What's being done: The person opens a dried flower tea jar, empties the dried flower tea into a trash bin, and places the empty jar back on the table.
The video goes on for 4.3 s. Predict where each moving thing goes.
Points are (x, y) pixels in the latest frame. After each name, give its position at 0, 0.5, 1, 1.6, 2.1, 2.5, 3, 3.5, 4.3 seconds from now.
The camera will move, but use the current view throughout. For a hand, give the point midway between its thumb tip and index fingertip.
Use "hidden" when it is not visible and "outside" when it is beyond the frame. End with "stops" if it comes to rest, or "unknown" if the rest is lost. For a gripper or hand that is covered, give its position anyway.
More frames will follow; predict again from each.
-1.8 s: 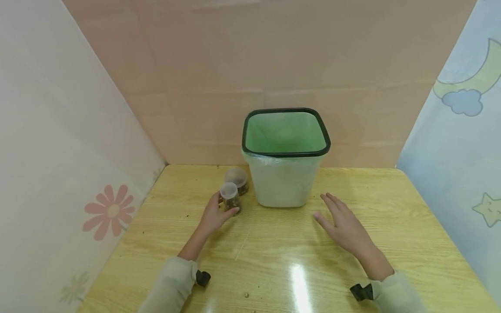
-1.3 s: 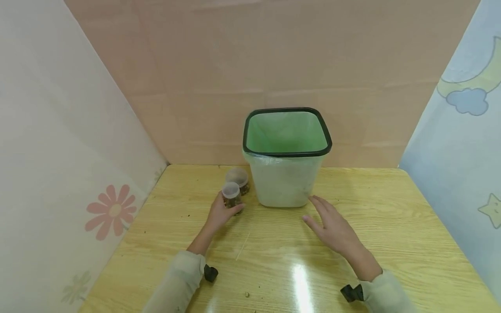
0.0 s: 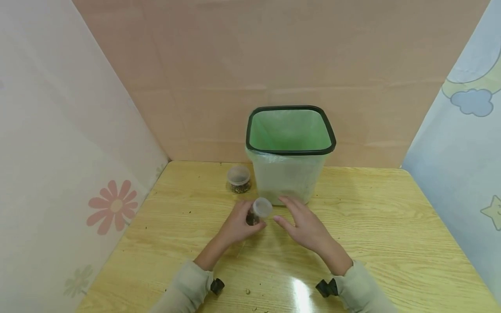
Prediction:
narrow clear jar of dried flower tea: (257, 214) (263, 218) (266, 222) (266, 224) stops
small round translucent jar lid: (262, 207) (271, 212) (276, 215) (276, 217) stops
left hand: (267, 217) (274, 221) (278, 224) (279, 228) stops
right hand: (281, 209) (275, 210) (272, 213) (271, 216) (270, 217) (269, 223) (270, 224) (274, 217) (273, 221)

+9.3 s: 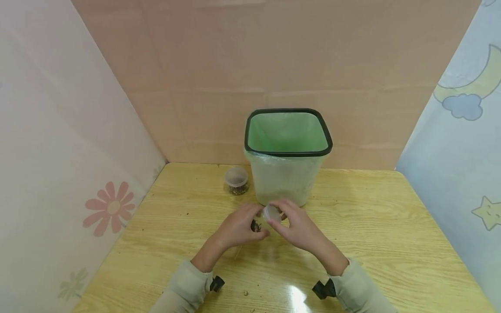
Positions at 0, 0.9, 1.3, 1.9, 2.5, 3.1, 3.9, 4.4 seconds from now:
right hand: (271, 214) (271, 219) (271, 217) (271, 223) (271, 216) (272, 223) (271, 215) (268, 224)

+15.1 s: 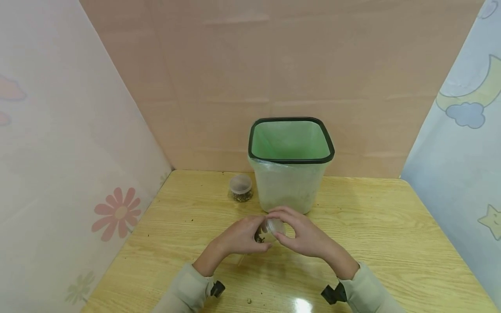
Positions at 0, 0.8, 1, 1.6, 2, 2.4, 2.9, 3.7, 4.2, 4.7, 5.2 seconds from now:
narrow clear jar of dried flower tea: (263, 233) (264, 231) (263, 231) (263, 229) (264, 228) (263, 226) (259, 222) (256, 215) (252, 207) (249, 195) (247, 184)
small round translucent jar lid: (276, 226) (275, 223) (275, 224) (281, 222) (287, 222) (295, 225) (305, 230) (310, 235) stops
left hand: (275, 238) (273, 239) (274, 238) (271, 239) (270, 238) (268, 235) (265, 230) (261, 222) (258, 214) (255, 202) (252, 193)
right hand: (274, 229) (273, 226) (274, 227) (279, 225) (285, 226) (293, 227) (303, 231) (309, 237) (309, 240) (309, 239) (313, 226)

